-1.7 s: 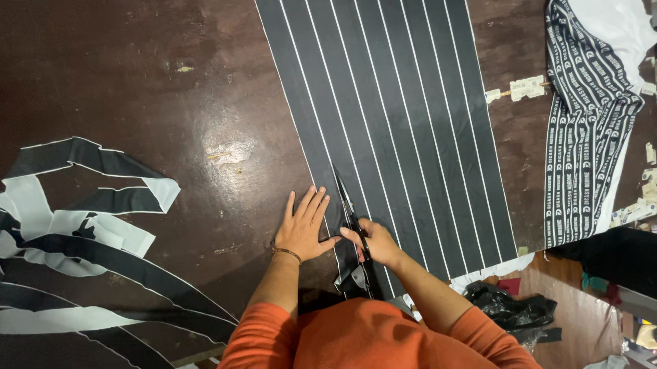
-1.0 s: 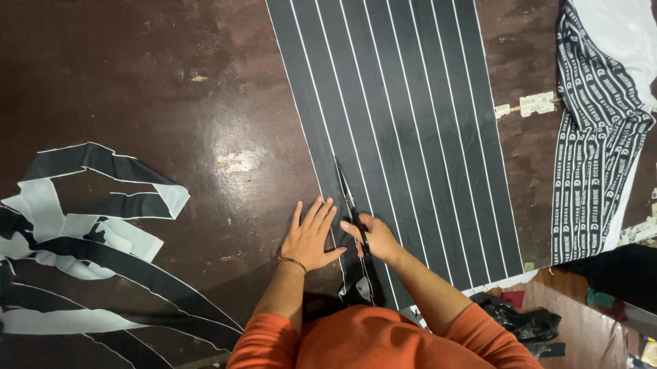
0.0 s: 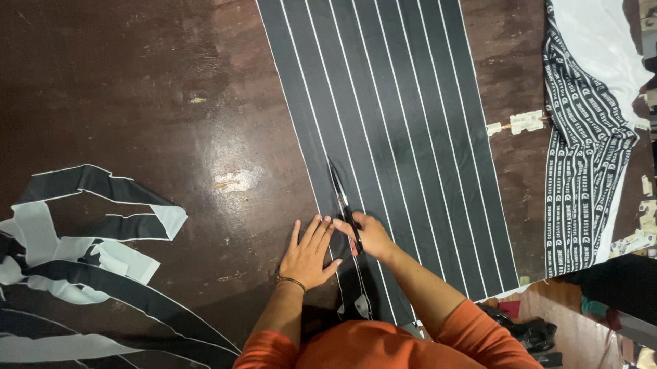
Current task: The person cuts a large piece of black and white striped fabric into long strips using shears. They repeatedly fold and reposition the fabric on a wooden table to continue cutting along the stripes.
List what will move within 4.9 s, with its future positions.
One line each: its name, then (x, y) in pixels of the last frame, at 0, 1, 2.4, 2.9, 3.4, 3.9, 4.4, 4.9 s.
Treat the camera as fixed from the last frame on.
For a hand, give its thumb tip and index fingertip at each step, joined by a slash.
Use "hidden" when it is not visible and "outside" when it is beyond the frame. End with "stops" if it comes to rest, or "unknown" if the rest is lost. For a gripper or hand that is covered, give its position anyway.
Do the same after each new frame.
black-handled shears: (345, 205) (432, 220) (363, 274) (360, 267) (359, 258) (356, 249) (352, 237) (347, 224)
black fabric panel with white stripes: (393, 159) (390, 166) (398, 174) stops
right hand: (333, 225)/(344, 235) (425, 242)/(442, 234) (352, 298)/(362, 302) (352, 291)/(365, 300) (349, 281)/(360, 288) (343, 269)/(354, 277) (342, 254)/(354, 264) (337, 244)/(350, 254)

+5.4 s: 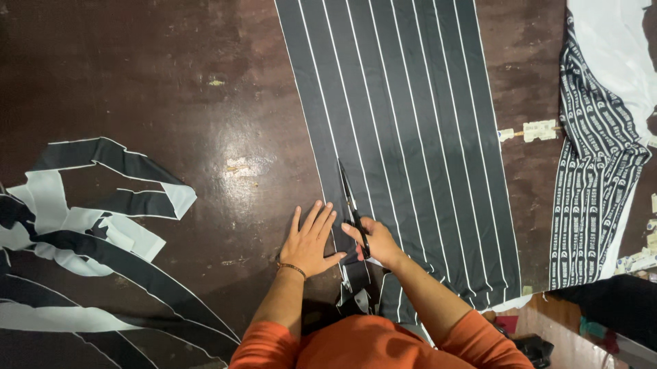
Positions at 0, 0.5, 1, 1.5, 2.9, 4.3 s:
black-handled shears: (352, 205) (351, 200) (351, 196) (348, 189) (343, 158) (456, 234)
left hand: (343, 257)/(335, 212) (347, 254)/(335, 211) (331, 176)/(319, 141) (331, 177)/(318, 143) (332, 179)/(318, 142) (336, 223)/(331, 188)
right hand: (342, 228)/(353, 240) (338, 219)/(350, 231) (341, 211)/(350, 221) (336, 206)/(347, 219) (326, 176)/(338, 189) (445, 247)/(460, 247)

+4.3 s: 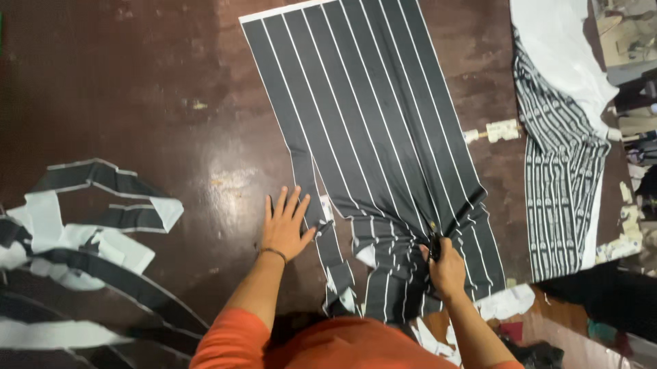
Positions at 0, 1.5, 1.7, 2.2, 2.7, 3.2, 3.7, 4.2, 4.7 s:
black-handled shears: (433, 234) (349, 295) (347, 293) (342, 286) (340, 282) (337, 275) (332, 268) (327, 257) (325, 252)
black fabric panel with white stripes: (382, 159) (376, 195) stops
left hand: (316, 230)/(309, 197) (327, 282)/(311, 246) (326, 282)/(311, 246) (327, 282)/(311, 245) (327, 282)/(311, 245) (326, 282)/(311, 245) (325, 282)/(310, 245) (321, 283)/(310, 245) (305, 242)/(293, 211)
right hand: (423, 247)/(438, 246) (340, 317)/(355, 322) (338, 315)/(353, 322) (335, 308)/(350, 316) (333, 304)/(348, 313) (330, 300)/(344, 306) (323, 291)/(339, 300) (318, 280)/(334, 289) (314, 271)/(330, 281)

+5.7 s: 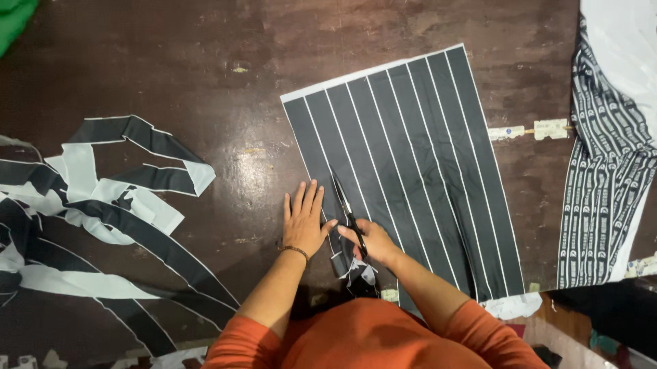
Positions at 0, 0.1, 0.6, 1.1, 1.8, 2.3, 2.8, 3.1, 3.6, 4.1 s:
black-handled shears: (348, 213) (348, 212) (345, 201) (341, 193) (335, 177) (332, 168) (329, 159) (326, 151) (322, 142) (320, 136)
right hand: (337, 230)/(349, 242) (337, 231)/(349, 241) (335, 222)/(346, 231) (330, 210)/(340, 219) (323, 194)/(333, 205) (321, 188)/(334, 199) (316, 177)/(330, 189) (314, 169)/(329, 182) (310, 158)/(324, 172) (308, 153)/(324, 166)

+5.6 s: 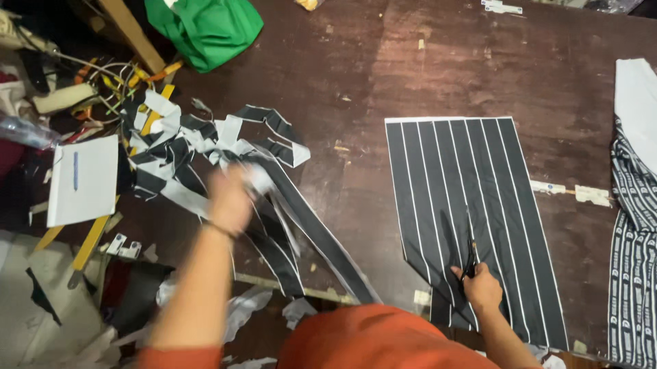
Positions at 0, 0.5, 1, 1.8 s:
black-handled shears: (473, 250) (469, 256) (455, 256) (584, 218)
long black fabric strip with white edges: (298, 217) (100, 21) hidden hidden
left hand: (247, 181)/(253, 177) outside (360, 273)/(355, 262) (455, 263)/(455, 267)
right hand: (454, 268)/(475, 279) (455, 276)/(472, 276) (456, 284)/(462, 271) (565, 228)/(574, 229)

